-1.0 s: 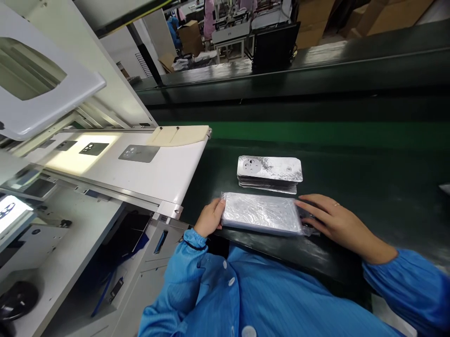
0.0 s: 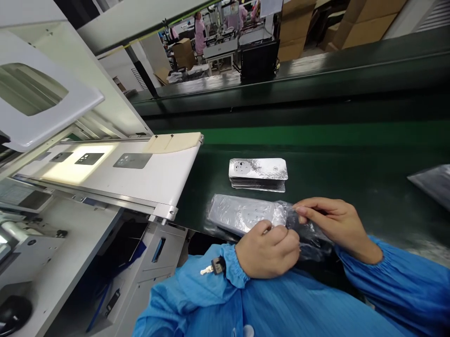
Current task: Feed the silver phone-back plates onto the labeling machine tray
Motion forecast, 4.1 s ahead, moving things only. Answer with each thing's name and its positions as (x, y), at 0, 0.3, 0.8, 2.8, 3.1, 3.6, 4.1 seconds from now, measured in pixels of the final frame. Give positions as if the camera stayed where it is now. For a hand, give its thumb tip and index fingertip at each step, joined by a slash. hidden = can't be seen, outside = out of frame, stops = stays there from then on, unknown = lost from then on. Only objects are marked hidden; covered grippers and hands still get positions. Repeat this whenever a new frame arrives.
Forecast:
stack of silver plates in a clear plastic bag: (251, 217) (251, 218) (252, 219) (224, 209) stops
silver phone-back plate: (258, 168) (258, 168) (258, 168) hidden (151, 168) (153, 160) (151, 159)
left hand: (296, 248)/(293, 241) (281, 253)/(282, 248) (284, 253)/(286, 252) (205, 215)/(205, 202) stops
right hand: (296, 206)/(293, 211) (307, 203)/(303, 205) (311, 216)/(301, 218) unknown

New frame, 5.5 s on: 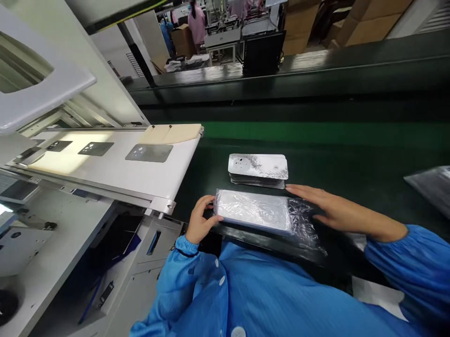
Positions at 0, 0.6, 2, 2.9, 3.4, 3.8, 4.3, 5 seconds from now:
stack of silver plates in a clear plastic bag: (254, 212) (254, 209) (252, 214) (252, 213) (258, 214) (249, 227) (244, 222) (244, 222)
left hand: (221, 214)/(215, 198) (216, 204)/(213, 197) (210, 202)/(201, 209) (204, 208)/(203, 211) (217, 209)/(219, 213) (213, 216)/(216, 218) (207, 220)/(210, 222) (216, 209)/(214, 211)
right hand: (311, 212)/(285, 191) (312, 203)/(304, 201) (322, 233)/(307, 232) (320, 207)/(315, 208) (272, 197)/(266, 189) (217, 206)/(218, 213) (214, 199)/(219, 203) (209, 191)/(214, 196)

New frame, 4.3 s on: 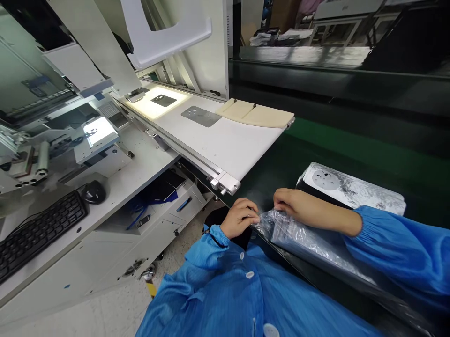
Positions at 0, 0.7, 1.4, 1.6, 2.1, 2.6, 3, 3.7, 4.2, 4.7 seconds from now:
stack of silver plates in a clear plastic bag: (319, 250) (322, 251) (323, 252) (327, 249) (322, 248) (315, 245) (315, 244) (326, 255) (339, 262) (307, 238)
silver phone-back plate: (353, 189) (353, 189) (353, 189) (353, 189) (353, 189) (353, 189) (353, 189) (353, 189) (359, 191) (301, 150)
left hand: (261, 220)/(259, 222) (276, 215)/(269, 215) (262, 211)/(264, 210) (266, 212)/(264, 215) (261, 217)/(259, 222) (270, 214)/(258, 228) (279, 209)/(279, 206) (264, 215)/(271, 210) (259, 208)/(260, 198) (261, 210)/(263, 199)
right hand: (276, 203)/(280, 210) (278, 193)/(281, 201) (279, 194)/(284, 200) (274, 194)/(286, 199) (268, 190)/(260, 204) (260, 176)/(257, 192) (258, 178)/(258, 189) (268, 179)/(267, 187) (369, 214)/(342, 196) (330, 169)/(314, 160)

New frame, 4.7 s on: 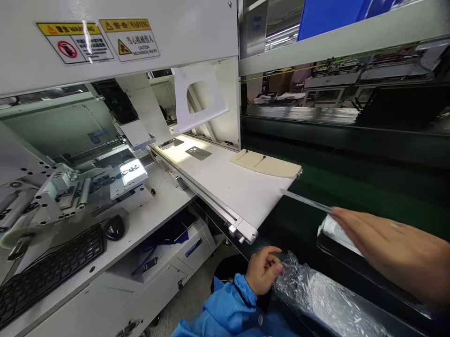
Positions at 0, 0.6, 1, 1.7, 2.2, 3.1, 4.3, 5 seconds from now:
stack of silver plates in a clear plastic bag: (341, 311) (315, 285) (311, 281) (308, 280) (347, 315) outside outside outside
silver phone-back plate: (313, 203) (235, 174) (234, 170) (234, 168) (213, 165) stops
left hand: (281, 265)/(281, 251) (281, 267)/(283, 254) (282, 268)/(284, 254) (281, 268)/(283, 254) (288, 272)/(281, 272) (298, 277)/(284, 256) (296, 266)/(286, 263) (287, 255)/(281, 262)
right hand: (345, 226)/(328, 215) (232, 199)/(233, 184) (228, 194)/(232, 179) (227, 192)/(231, 179) (290, 235)/(281, 238) (291, 259)/(292, 265) (297, 257)/(296, 262) (289, 274)/(292, 280)

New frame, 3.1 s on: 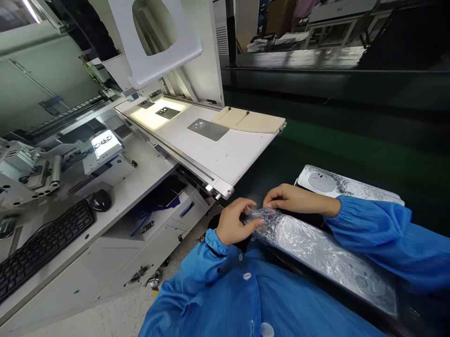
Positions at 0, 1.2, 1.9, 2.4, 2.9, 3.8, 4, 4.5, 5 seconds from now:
stack of silver plates in a clear plastic bag: (325, 258) (325, 256) (316, 259) (319, 257) (318, 263) (303, 249) (304, 249) (312, 248) (310, 249)
left hand: (268, 221)/(260, 206) (268, 212)/(261, 211) (263, 205)/(258, 211) (264, 202)/(258, 209) (263, 201)/(258, 206) (255, 196)/(249, 200) (255, 200)/(250, 203) (270, 218)/(250, 207) (264, 218)/(247, 212)
right hand: (264, 207)/(266, 212) (268, 204)/(269, 209) (260, 219)/(264, 224) (268, 218)/(270, 218) (254, 222)/(259, 227) (285, 205)/(290, 218) (281, 195)/(289, 197) (305, 203)/(299, 186) (345, 206)/(325, 199)

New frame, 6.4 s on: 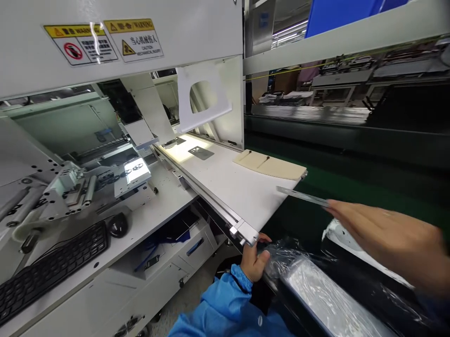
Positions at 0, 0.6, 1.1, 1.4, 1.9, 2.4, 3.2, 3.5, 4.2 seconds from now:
stack of silver plates in a clear plastic bag: (330, 301) (304, 277) (303, 274) (302, 273) (303, 277) (357, 333) outside outside outside
silver phone-back plate: (309, 198) (243, 176) (243, 173) (242, 172) stops
left hand: (267, 253)/(269, 242) (264, 253)/(267, 240) (265, 253)/(267, 241) (265, 254)/(267, 241) (265, 252)/(267, 239) (297, 261)/(288, 254) (328, 324)/(309, 267) outside/(326, 286) outside/(318, 292)
right hand: (338, 220)/(324, 210) (233, 201)/(238, 186) (231, 197)/(238, 181) (230, 195)/(237, 180) (237, 197)/(240, 183) (369, 282)/(358, 259) (347, 278)/(333, 280) (361, 288)/(347, 288) (356, 297)/(339, 283)

